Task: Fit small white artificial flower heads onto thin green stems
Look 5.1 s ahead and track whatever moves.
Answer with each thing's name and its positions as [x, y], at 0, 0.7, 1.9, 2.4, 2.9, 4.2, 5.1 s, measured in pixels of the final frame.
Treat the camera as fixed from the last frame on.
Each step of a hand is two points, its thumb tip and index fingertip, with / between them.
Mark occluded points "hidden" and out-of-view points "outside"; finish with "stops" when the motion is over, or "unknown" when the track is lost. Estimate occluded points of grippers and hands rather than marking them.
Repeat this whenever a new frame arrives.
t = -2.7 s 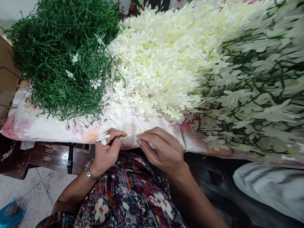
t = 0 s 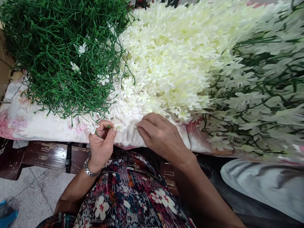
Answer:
thin green stem with white flower: [105, 129] [118, 128] [125, 134] [133, 138] [135, 141] [135, 140] [125, 135]
small white flower head: [117, 125] [130, 128] [139, 135] [145, 137] [142, 138] [140, 138] [140, 136]
left hand: [115, 128]/[114, 128] [128, 126]/[128, 127] [136, 134]/[139, 134] [135, 138]/[141, 136] [132, 140]/[138, 139] [132, 140]/[137, 141] [134, 135]/[136, 139]
right hand: [143, 128]/[140, 129] [141, 129]/[138, 130] [142, 136]/[142, 137] [152, 139]/[150, 140] [149, 139]/[146, 139] [143, 138]/[142, 139] [148, 142]/[148, 135]

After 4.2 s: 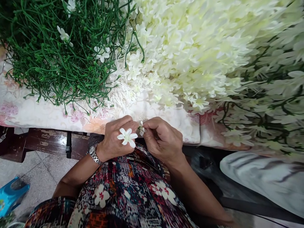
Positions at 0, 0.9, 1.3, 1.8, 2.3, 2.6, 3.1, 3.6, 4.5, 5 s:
thin green stem with white flower: [135, 130] [124, 126] [128, 128] [131, 124] [131, 123] [130, 123] [133, 122] [142, 120] [170, 124] hidden
small white flower head: [142, 129] [141, 127] [144, 129] [143, 125] [141, 124] [140, 124] [147, 124] [159, 126] [207, 122] hidden
left hand: [132, 131]/[138, 132] [135, 126]/[137, 130] [138, 129]/[140, 133] [137, 124]/[141, 129] [135, 123]/[138, 128] [135, 123]/[138, 129] [140, 126]/[144, 121] [148, 127]/[156, 125] [155, 133]/[163, 113] [130, 123]/[137, 115]
right hand: [145, 129]/[144, 130] [151, 134]/[152, 127] [149, 134]/[147, 133] [150, 126]/[147, 128] [147, 126]/[144, 127] [146, 126]/[142, 128] [152, 126]/[149, 127] [162, 128]/[158, 127] [224, 124]/[227, 123] unknown

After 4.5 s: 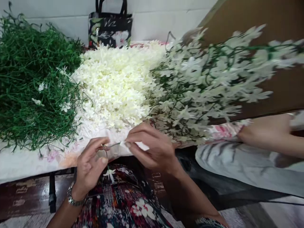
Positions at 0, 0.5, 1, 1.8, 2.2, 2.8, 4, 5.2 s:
left hand: [105, 156]/[107, 141] [93, 152]/[97, 145] [84, 154]/[88, 148] [93, 163]/[97, 162] [96, 166]/[101, 162] [95, 163]/[100, 162] [95, 164]/[100, 163] [96, 165]/[101, 163]

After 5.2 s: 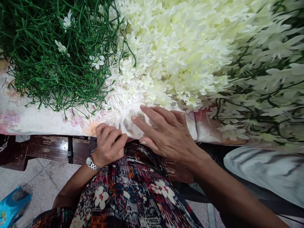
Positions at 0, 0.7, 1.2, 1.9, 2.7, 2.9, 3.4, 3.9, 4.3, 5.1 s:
left hand: [120, 138]/[127, 137] [119, 140]/[127, 139] [121, 140]/[128, 137] [132, 140]/[138, 138] [129, 140]/[137, 138] [129, 139]/[137, 138] [129, 140]/[136, 138] [130, 141]/[137, 139] [132, 142]/[136, 139] [116, 145]/[123, 142]
right hand: [137, 140]/[132, 122] [138, 144]/[133, 124] [141, 146]/[137, 127] [150, 143]/[148, 122] [147, 140]/[144, 121] [146, 145]/[140, 127] [146, 144]/[139, 126] [143, 141]/[138, 122] [136, 141]/[131, 121] [130, 136]/[120, 122]

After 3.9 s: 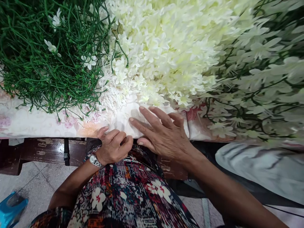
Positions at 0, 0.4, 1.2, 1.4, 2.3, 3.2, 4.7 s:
left hand: [125, 142]/[131, 139] [126, 143]/[131, 140] [111, 146]/[118, 143] [106, 141]/[112, 138] [95, 136]/[99, 132] [101, 139]/[105, 135] [120, 136]/[127, 129]
right hand: [138, 141]/[132, 123] [131, 142]/[126, 122] [125, 137]/[115, 123] [123, 136]/[114, 123] [113, 141]/[106, 124] [114, 136]/[108, 119] [137, 135]/[135, 119]

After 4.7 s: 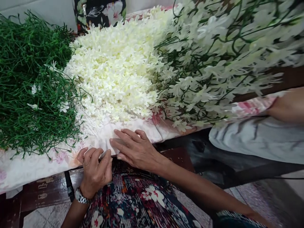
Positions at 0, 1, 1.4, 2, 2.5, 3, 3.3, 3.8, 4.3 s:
bare thin green stem: hidden hidden hidden hidden hidden hidden hidden [77, 144] [84, 143]
left hand: [107, 158]/[110, 152] [120, 158]/[122, 149] [119, 159]/[120, 151] [110, 160]/[112, 152] [110, 156]/[113, 151] [93, 154]/[93, 147] [69, 141]/[71, 137] [78, 149]/[83, 144] [81, 150]/[88, 146]
right hand: [120, 154]/[114, 141] [128, 149]/[124, 136] [126, 152]/[121, 138] [120, 156]/[114, 143] [121, 140]/[127, 142] [123, 138]/[123, 137] [123, 137]/[123, 137] [122, 135]/[122, 135] [97, 137]/[92, 130]

